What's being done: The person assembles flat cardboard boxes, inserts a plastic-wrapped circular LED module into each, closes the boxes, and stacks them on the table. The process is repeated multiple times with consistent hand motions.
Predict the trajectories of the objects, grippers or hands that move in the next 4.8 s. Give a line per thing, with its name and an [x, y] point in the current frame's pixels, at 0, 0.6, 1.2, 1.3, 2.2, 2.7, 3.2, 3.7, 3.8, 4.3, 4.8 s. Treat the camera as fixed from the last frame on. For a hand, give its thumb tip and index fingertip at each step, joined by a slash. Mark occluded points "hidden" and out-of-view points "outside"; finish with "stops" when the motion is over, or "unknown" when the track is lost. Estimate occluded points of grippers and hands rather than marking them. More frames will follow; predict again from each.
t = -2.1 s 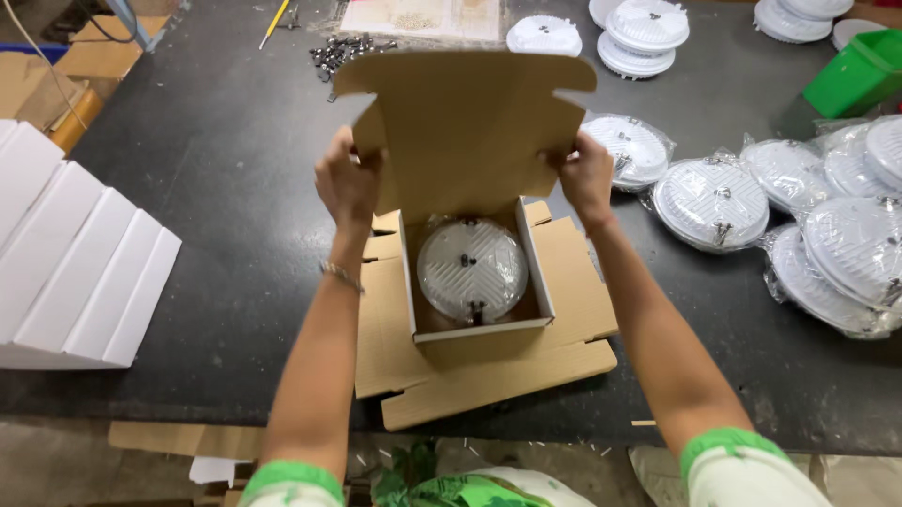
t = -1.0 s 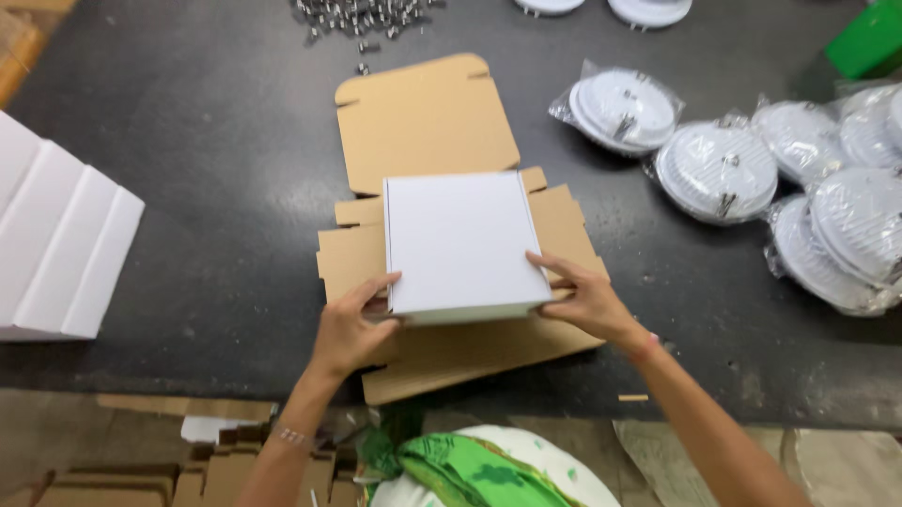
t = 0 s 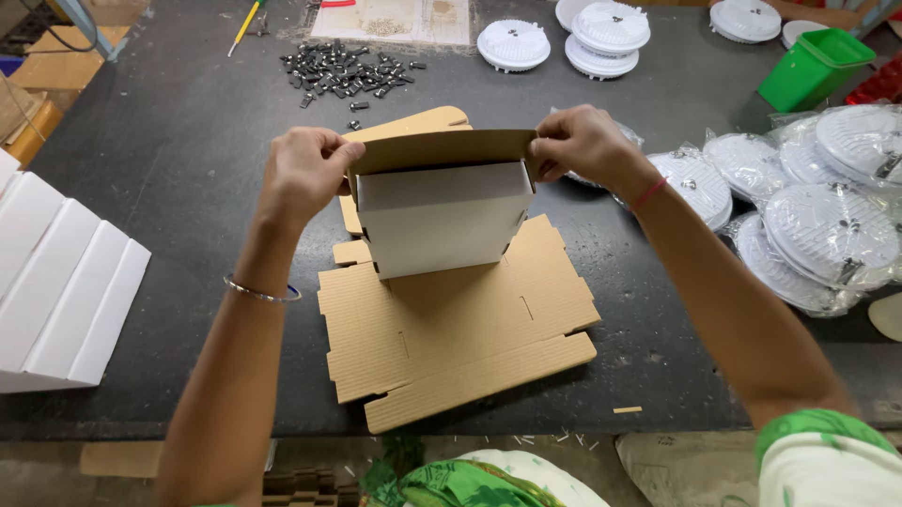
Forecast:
white cardboard mailer box: [443, 211] [450, 215] [442, 226] [439, 224] [454, 213] [452, 235] [425, 322] outside outside outside outside
left hand: [360, 147]/[357, 155] [365, 154]/[362, 157] [382, 215]/[366, 198] [381, 202]/[361, 193] [393, 190]/[364, 192] [387, 242]/[362, 238] [404, 391]/[383, 393] outside outside outside unknown
right hand: [537, 144]/[534, 147] [541, 165]/[531, 148] [530, 212]/[528, 175] [521, 213]/[526, 178] [374, 247]/[367, 233] [519, 309]/[490, 314] [491, 343]/[476, 323] [421, 344]/[406, 329] [438, 339]/[426, 333] [481, 355]/[471, 354] [555, 312]/[556, 301]

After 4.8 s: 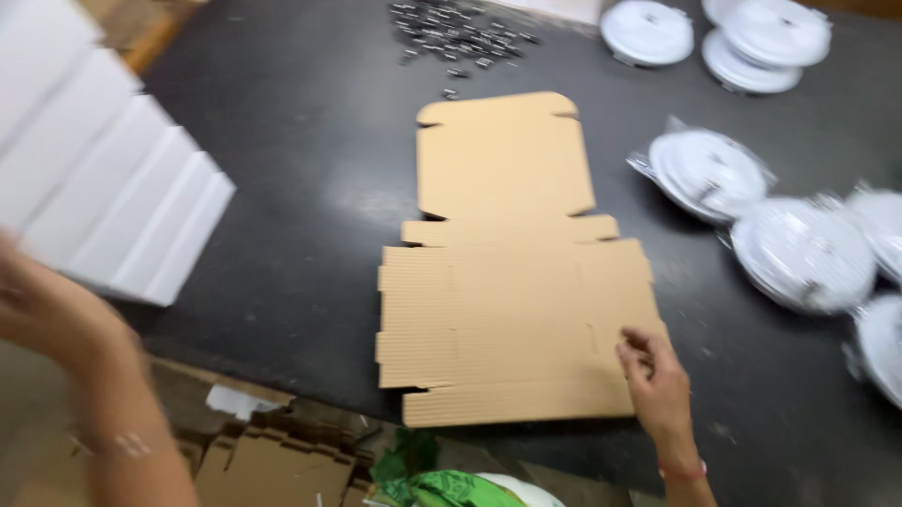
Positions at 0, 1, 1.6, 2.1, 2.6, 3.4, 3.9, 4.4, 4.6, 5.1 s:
white cardboard mailer box: [514, 282] [525, 294] [513, 289] [517, 297] [507, 294] [507, 300] [509, 294] [518, 290] [517, 281] [517, 282]
right hand: [618, 351]/[621, 338] [654, 340]/[647, 329] [520, 366]/[533, 327] [572, 252]/[571, 247] [528, 265]/[546, 238] [673, 253]/[621, 257] [559, 452]/[568, 423] [541, 393]/[524, 375] [552, 375]/[541, 363] [561, 380]/[544, 367]

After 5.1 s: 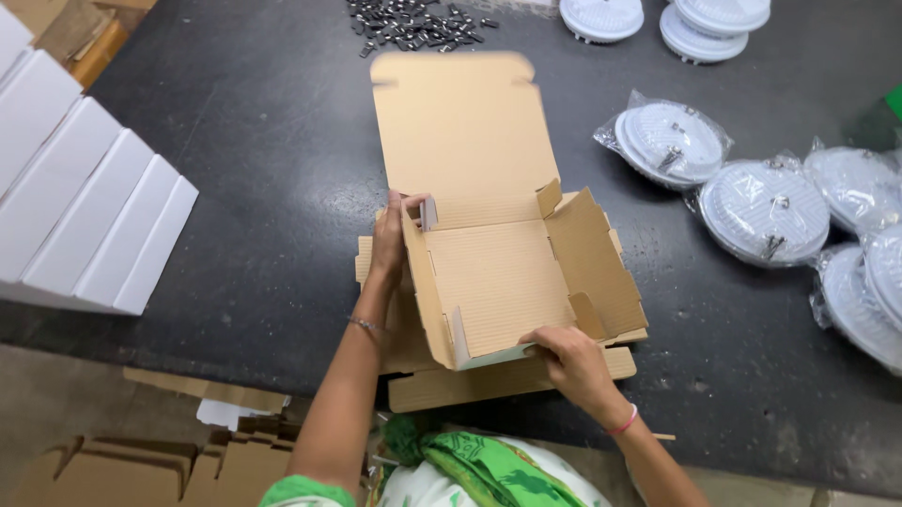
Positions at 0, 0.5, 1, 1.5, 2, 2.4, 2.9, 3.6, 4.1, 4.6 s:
white cardboard mailer box: [493, 261] [508, 277] [509, 286] [510, 264] [527, 247] [531, 244] [494, 257] [467, 252] [456, 238] [470, 243]
left hand: [390, 191]/[427, 199] [433, 257]/[418, 234] [436, 260]/[411, 241] [428, 268]/[407, 255] [523, 340]/[510, 317] [527, 318]/[510, 309] [393, 236]/[423, 202] [508, 342]/[505, 332] [482, 307]/[465, 271] [489, 310]/[484, 309]
right hand: [542, 351]/[525, 340] [519, 377]/[468, 358] [522, 380]/[514, 368] [525, 360]/[525, 323] [547, 338]/[540, 312] [533, 325]/[539, 316] [559, 349]/[538, 315] [581, 284]/[547, 275] [539, 261]/[509, 244] [511, 303]/[509, 282]

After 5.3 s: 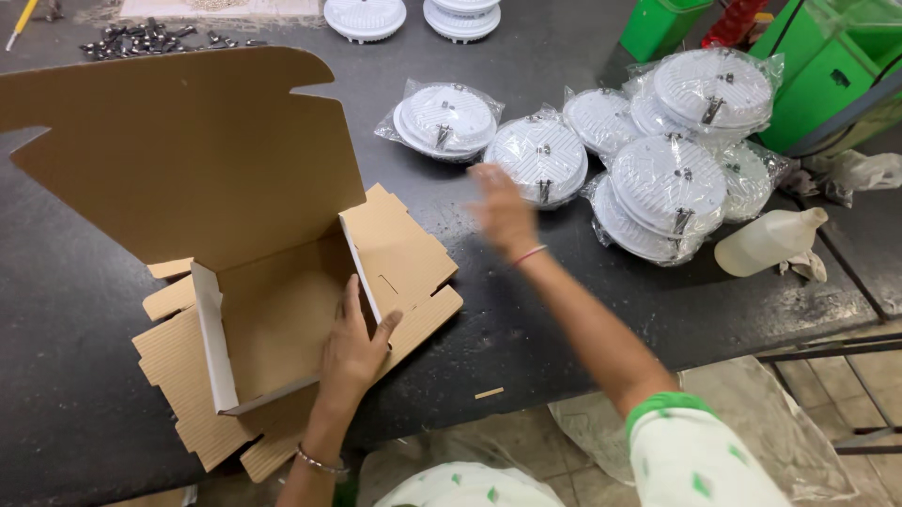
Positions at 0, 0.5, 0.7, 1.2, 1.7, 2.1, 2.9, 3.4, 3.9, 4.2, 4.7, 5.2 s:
white cardboard mailer box: [282, 310] [293, 303] [287, 302] [287, 302] [294, 291] [285, 304] [300, 297] [237, 219] [239, 213] [235, 211] [220, 215] [232, 212]
plastic-wrapped round LED module: [537, 158] [529, 170] [486, 234] [292, 299] [296, 301] [296, 301] hidden hidden hidden hidden hidden hidden
left hand: [393, 317]/[353, 282] [299, 333]/[270, 307] [185, 349]/[163, 335] [142, 339]/[121, 328] [135, 187]/[107, 168] [190, 266]/[161, 231] [263, 396]/[235, 344] [153, 195]/[111, 180] [107, 139]/[111, 148] [108, 138]/[109, 144] [91, 151]/[87, 160] [106, 132]/[108, 142]
right hand: [462, 214]/[469, 179] [534, 224]/[536, 199] [515, 229]/[505, 200] [320, 348]/[305, 310] [349, 144]/[349, 124] [350, 209]/[339, 175] [404, 333]/[377, 291] [329, 155]/[336, 125] [333, 117]/[330, 107] [329, 127]/[322, 111] [333, 157]/[313, 126] [344, 162]/[320, 132]

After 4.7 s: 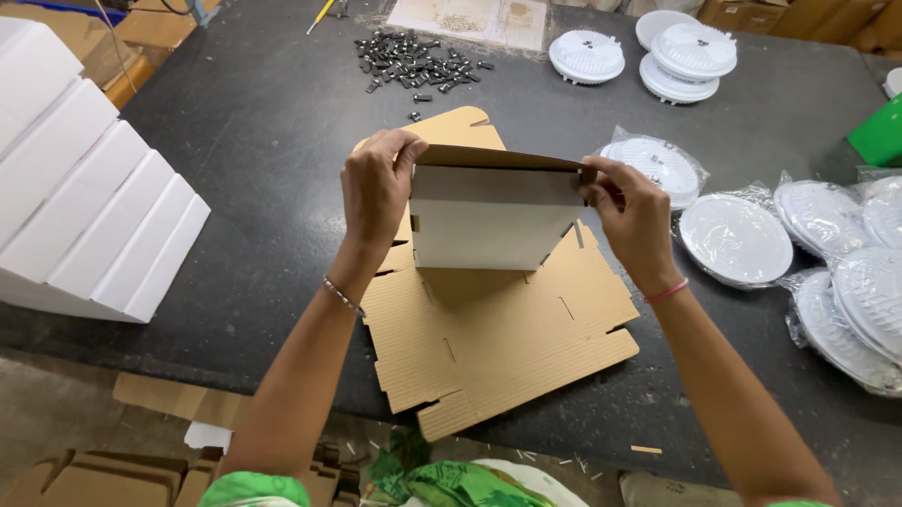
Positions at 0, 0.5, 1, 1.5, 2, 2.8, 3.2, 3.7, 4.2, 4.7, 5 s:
white cardboard mailer box: [490, 211] [496, 211] [494, 209] [493, 211] [498, 239] [135, 227] outside outside hidden hidden hidden
left hand: [424, 136]/[413, 141] [427, 123]/[424, 130] [422, 159]/[420, 160] [446, 173]/[419, 174] [420, 240]/[391, 228] [45, 319]/outside outside outside unknown
right hand: [590, 188]/[587, 158] [597, 195]/[591, 164] [578, 208]/[582, 175] [572, 217]/[586, 196] [610, 267]/[584, 273] [307, 162]/[312, 102] outside outside [327, 132]/[332, 128] [537, 270]/[550, 239] [494, 357]/[493, 308]

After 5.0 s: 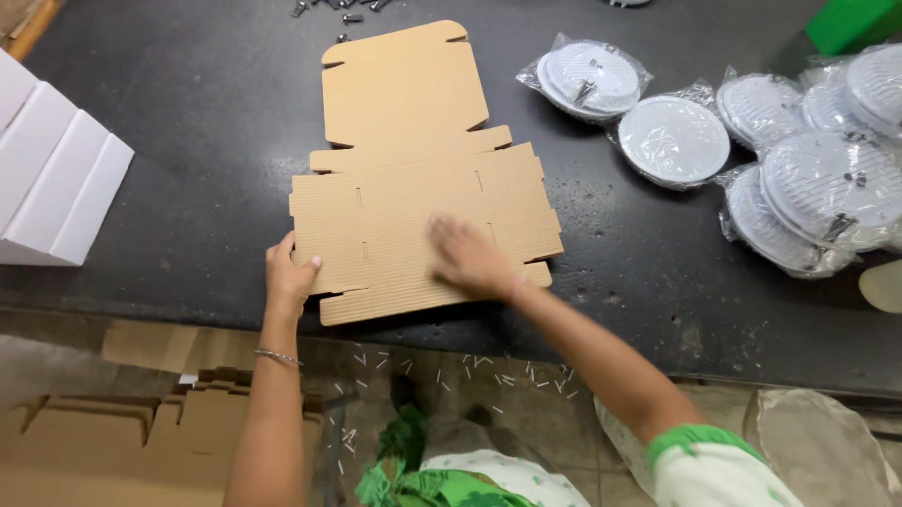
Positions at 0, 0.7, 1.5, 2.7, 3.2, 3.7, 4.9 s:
left hand: [321, 254]/[296, 223] [305, 256]/[278, 239] [433, 274]/[402, 239] [385, 188]/[387, 162] [378, 136]/[378, 155] [258, 212]/[276, 208] [303, 172]/[330, 170]
right hand: [428, 272]/[426, 226] [549, 218]/[556, 200] [435, 269]/[456, 229] [466, 194]/[486, 157] [444, 152]/[450, 155] [582, 182]/[548, 194] [471, 280]/[456, 271]

